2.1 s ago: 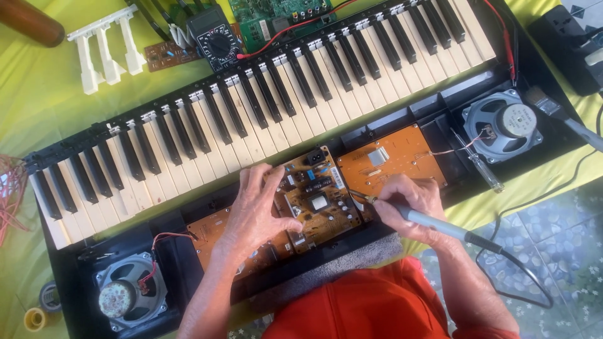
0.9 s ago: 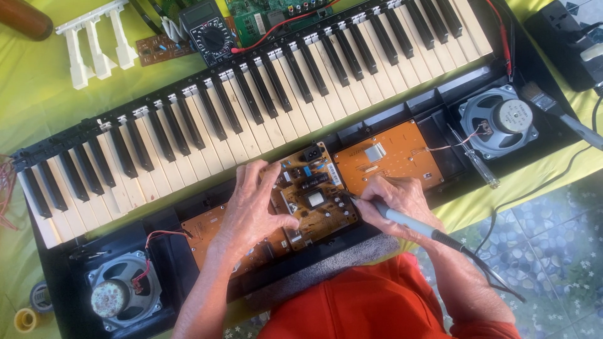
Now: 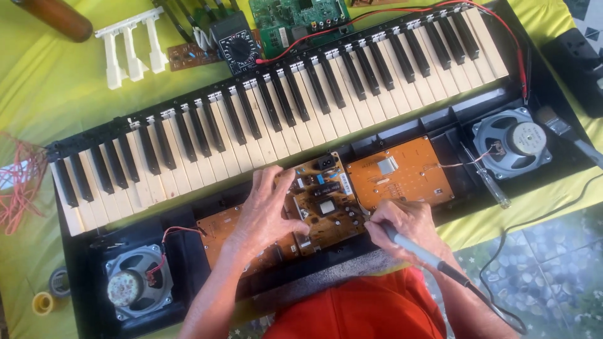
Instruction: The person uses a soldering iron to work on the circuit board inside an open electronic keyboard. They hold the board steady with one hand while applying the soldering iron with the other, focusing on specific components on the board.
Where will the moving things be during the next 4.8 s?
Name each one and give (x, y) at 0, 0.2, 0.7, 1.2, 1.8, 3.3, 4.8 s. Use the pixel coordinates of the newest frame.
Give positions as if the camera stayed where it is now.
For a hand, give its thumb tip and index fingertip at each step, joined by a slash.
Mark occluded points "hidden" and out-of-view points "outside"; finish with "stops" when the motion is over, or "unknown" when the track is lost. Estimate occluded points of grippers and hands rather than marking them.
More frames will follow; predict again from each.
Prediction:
right hand: (373, 221)/(378, 226) (370, 224)/(380, 226) (375, 225)/(380, 232) (371, 219)/(380, 233) (374, 230)/(385, 241) (416, 255)/(404, 254) (424, 232)/(411, 250)

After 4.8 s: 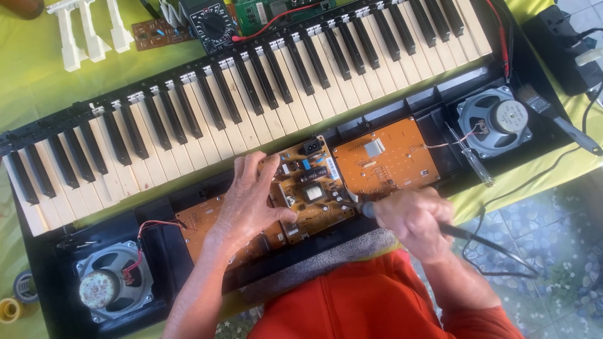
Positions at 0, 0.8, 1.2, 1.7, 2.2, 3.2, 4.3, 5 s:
grey-handled soldering iron: (398, 217) (397, 211) (381, 211) (363, 216) (353, 224) (344, 221) (337, 223) (337, 226)
left hand: (303, 222)/(277, 160) (304, 224)/(278, 161) (303, 222)/(277, 161) (301, 223)/(276, 161) (302, 225)/(277, 162) (301, 225)/(277, 162) (282, 210)/(274, 157) (286, 211)/(268, 155)
right hand: (415, 214)/(401, 233) (415, 199)/(403, 225) (407, 202)/(388, 225) (373, 210)/(362, 232) (363, 222)/(352, 243) (345, 217)/(345, 237) (342, 226)/(339, 245) (336, 232)/(336, 251)

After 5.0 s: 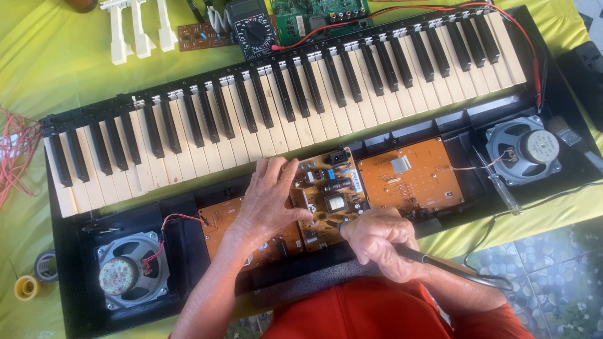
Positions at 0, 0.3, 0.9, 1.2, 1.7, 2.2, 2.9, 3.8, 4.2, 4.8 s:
grey-handled soldering iron: (367, 238) (364, 233) (367, 208) (360, 203) (352, 202) (377, 173) (335, 174) (336, 165) (332, 169) (337, 169)
left hand: (312, 219)/(294, 162) (318, 219)/(295, 165) (317, 222)/(296, 165) (317, 221)/(296, 166) (318, 224)/(296, 166) (318, 221)/(297, 164) (317, 225)/(303, 168) (320, 228)/(305, 165) (319, 226)/(309, 167) (318, 228)/(302, 158)
right hand: (369, 244)/(363, 263) (360, 229)/(363, 251) (388, 192)/(380, 220) (372, 183)/(364, 214) (358, 183)/(350, 212) (395, 145)/(385, 180) (319, 170)/(324, 197) (323, 154)/(306, 162) (362, 163)/(316, 188) (343, 167)/(331, 198)

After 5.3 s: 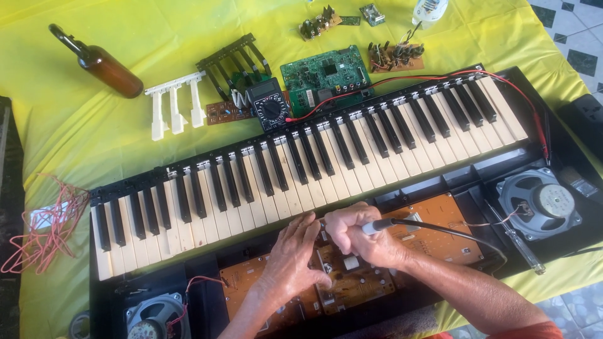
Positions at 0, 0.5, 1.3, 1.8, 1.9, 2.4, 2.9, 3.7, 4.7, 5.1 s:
grey-handled soldering iron: (351, 228) (346, 238) (347, 239) (346, 241) (348, 242) (348, 240) (370, 235) (367, 219) (369, 220) (373, 218)
right hand: (358, 221)/(347, 248) (360, 235)/(347, 256) (357, 231)/(350, 257) (362, 237)/(347, 259) (340, 230)/(351, 262) (345, 228)/(350, 259) (365, 220)/(367, 254) (361, 199)/(363, 233) (354, 204)/(358, 234) (359, 202)/(360, 230)

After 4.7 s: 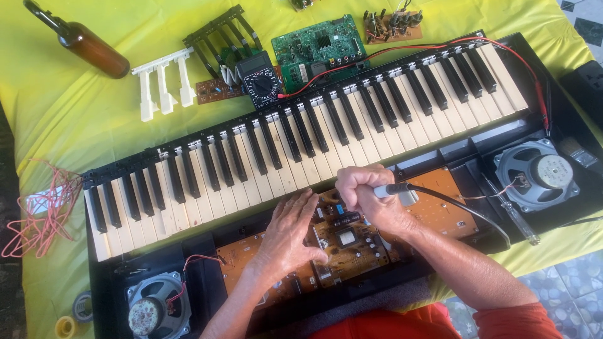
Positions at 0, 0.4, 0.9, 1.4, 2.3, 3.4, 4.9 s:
grey-handled soldering iron: (364, 193) (367, 191) (389, 182) (367, 199) (349, 201) (364, 204) (386, 194)
right hand: (348, 177)/(352, 207) (354, 175)/(354, 203) (377, 166)/(375, 194) (362, 188)/(358, 216) (341, 188)/(340, 218) (352, 189)/(356, 224) (375, 188)/(371, 213)

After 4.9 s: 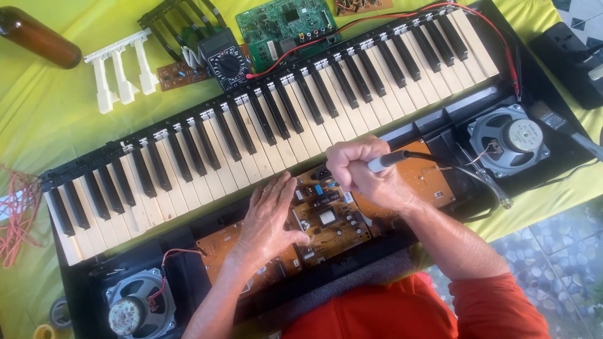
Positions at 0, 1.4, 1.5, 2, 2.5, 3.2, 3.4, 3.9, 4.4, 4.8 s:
grey-handled soldering iron: (360, 169) (373, 156) (369, 158) (379, 157) (369, 158) (359, 163) (363, 164) (366, 163) (365, 186) (387, 162)
right hand: (349, 164)/(346, 190) (363, 149)/(358, 169) (360, 151)/(353, 172) (373, 147)/(363, 167) (360, 147)/(353, 167) (353, 144)/(344, 171) (358, 150)/(347, 172) (360, 146)/(349, 169) (352, 175)/(344, 196) (376, 138)/(371, 166)

